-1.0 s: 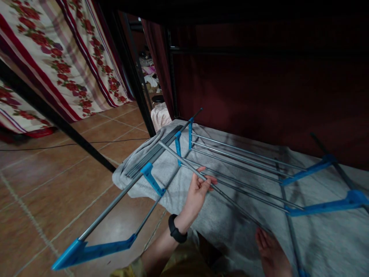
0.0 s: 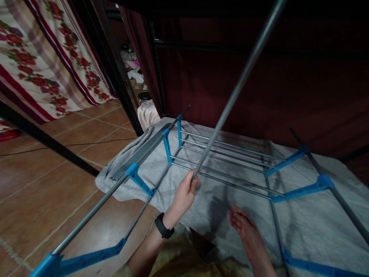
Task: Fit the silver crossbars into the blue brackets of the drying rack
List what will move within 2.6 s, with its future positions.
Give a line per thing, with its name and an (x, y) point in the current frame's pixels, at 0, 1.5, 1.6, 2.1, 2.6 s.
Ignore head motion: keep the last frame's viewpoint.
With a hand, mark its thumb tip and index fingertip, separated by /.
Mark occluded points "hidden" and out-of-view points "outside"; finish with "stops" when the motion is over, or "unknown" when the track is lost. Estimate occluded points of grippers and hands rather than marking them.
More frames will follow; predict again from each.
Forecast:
silver metal crossbar: (228, 109) (204, 189) (205, 190) (208, 193) (213, 193)
left hand: (197, 179)/(201, 175) (186, 189)/(194, 184) (186, 189)/(192, 185) (183, 189)/(186, 185) (173, 181)/(174, 178)
right hand: (237, 213)/(234, 209) (272, 207)/(274, 212) (271, 209)/(275, 213) (275, 215)/(280, 220) (281, 221)/(289, 223)

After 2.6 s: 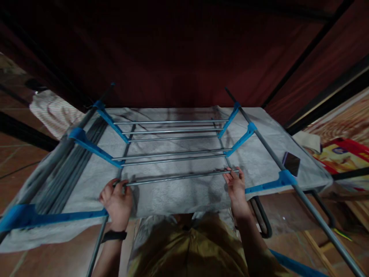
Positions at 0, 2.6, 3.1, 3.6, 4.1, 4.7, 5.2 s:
silver metal crossbar: (176, 177) (188, 184) (188, 185) (188, 183) (175, 178) (173, 180) (172, 181)
left hand: (128, 188)/(128, 183) (123, 188)/(113, 194) (123, 189)/(114, 194) (123, 188)/(116, 188) (121, 184)/(115, 187) (124, 188)/(119, 187) (120, 184)/(114, 197)

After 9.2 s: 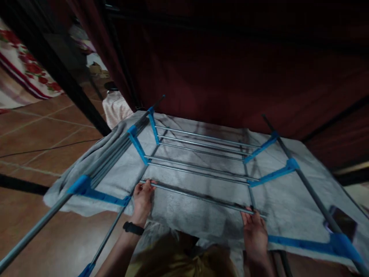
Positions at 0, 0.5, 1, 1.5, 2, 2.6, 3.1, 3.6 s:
silver metal crossbar: (199, 197) (192, 191) (194, 191) (194, 188) (174, 146) (206, 174) (186, 187) (188, 190)
left hand: (151, 180)/(147, 184) (149, 182)/(143, 184) (167, 181)/(164, 181) (187, 180)/(185, 177) (198, 189)/(196, 184) (166, 189)/(178, 179) (159, 193)/(171, 185) (162, 190)/(165, 185)
right hand: (257, 213)/(255, 215) (261, 205)/(265, 203) (256, 211)/(258, 208) unknown

